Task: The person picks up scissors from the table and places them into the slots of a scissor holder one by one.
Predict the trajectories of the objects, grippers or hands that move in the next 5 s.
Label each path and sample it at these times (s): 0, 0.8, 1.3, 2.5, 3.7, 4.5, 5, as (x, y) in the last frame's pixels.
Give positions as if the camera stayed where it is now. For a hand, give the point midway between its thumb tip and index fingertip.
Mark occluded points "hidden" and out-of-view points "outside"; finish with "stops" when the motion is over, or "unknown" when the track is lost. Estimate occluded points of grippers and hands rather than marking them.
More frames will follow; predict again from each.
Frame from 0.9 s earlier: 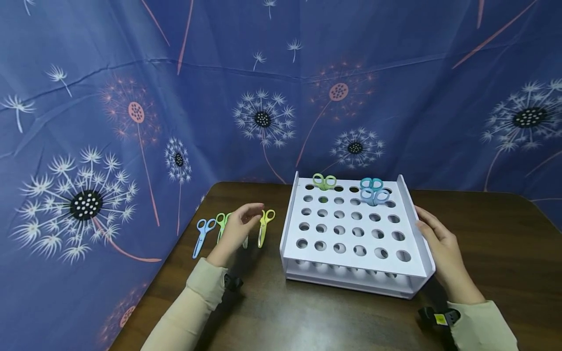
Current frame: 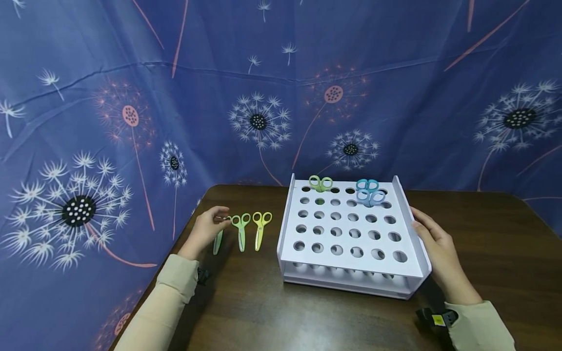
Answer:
left hand: (233, 217) (213, 218) (209, 220) (204, 225) (200, 227) (197, 229) (193, 228)

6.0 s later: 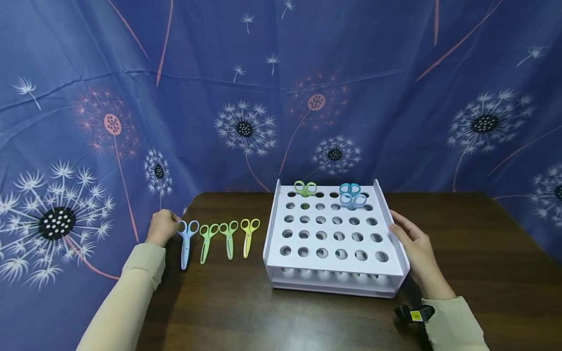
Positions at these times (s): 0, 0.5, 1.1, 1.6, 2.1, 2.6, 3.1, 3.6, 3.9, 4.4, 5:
light blue scissors: (186, 240) (194, 233) (206, 219) (212, 206) (224, 194) (236, 184) (251, 177) (271, 177) (274, 174) (290, 174) (299, 179)
left hand: (179, 225) (188, 217) (199, 205) (205, 191) (217, 179) (227, 169) (242, 162) (265, 163) (269, 160) (284, 160) (293, 165)

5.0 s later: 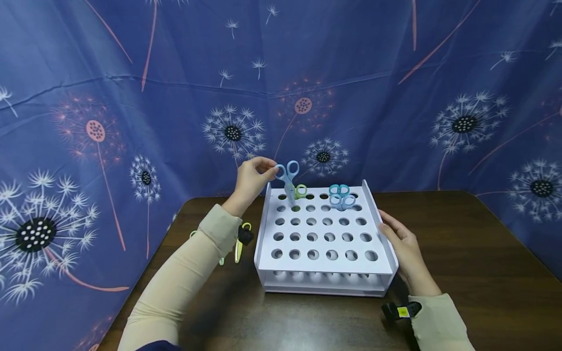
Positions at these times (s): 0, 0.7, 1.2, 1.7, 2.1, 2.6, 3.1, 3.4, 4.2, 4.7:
light blue scissors: (288, 181) (293, 197) (294, 202) stops
left hand: (282, 167) (287, 184) (290, 192) (290, 195) (291, 197) (292, 198) (290, 199) (289, 198) (277, 193) (265, 195)

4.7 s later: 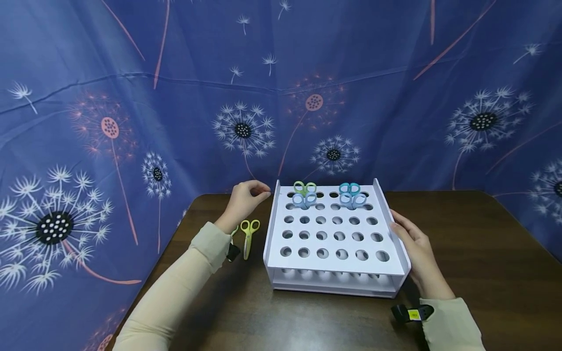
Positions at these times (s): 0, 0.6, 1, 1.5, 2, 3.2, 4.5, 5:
left hand: (274, 192) (264, 197) (254, 199) (242, 207) (231, 212) (224, 217) (211, 228) (208, 231)

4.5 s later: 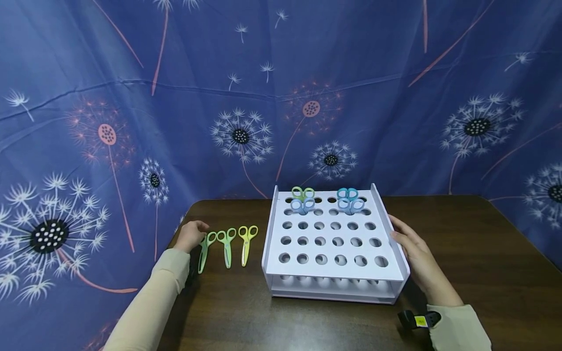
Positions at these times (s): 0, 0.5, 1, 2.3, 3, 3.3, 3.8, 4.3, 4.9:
light green scissors: (205, 248) (205, 248) (205, 247) (205, 248) (205, 245) (204, 241) (209, 229) (212, 219) (217, 211)
left hand: (209, 233) (206, 237) (202, 238) (200, 240) (197, 236) (197, 229) (200, 215) (203, 205) (205, 197)

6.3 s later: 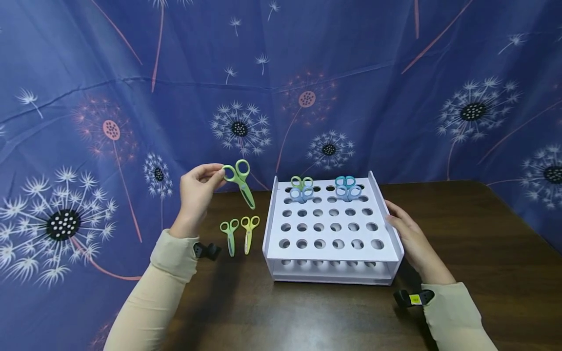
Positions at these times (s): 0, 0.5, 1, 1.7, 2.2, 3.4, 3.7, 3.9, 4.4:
light green scissors: (241, 181) (270, 181) (304, 180) (326, 194) (335, 205) (339, 221) stops
left hand: (227, 169) (258, 166) (293, 165) (317, 181) (326, 193) (335, 215) stops

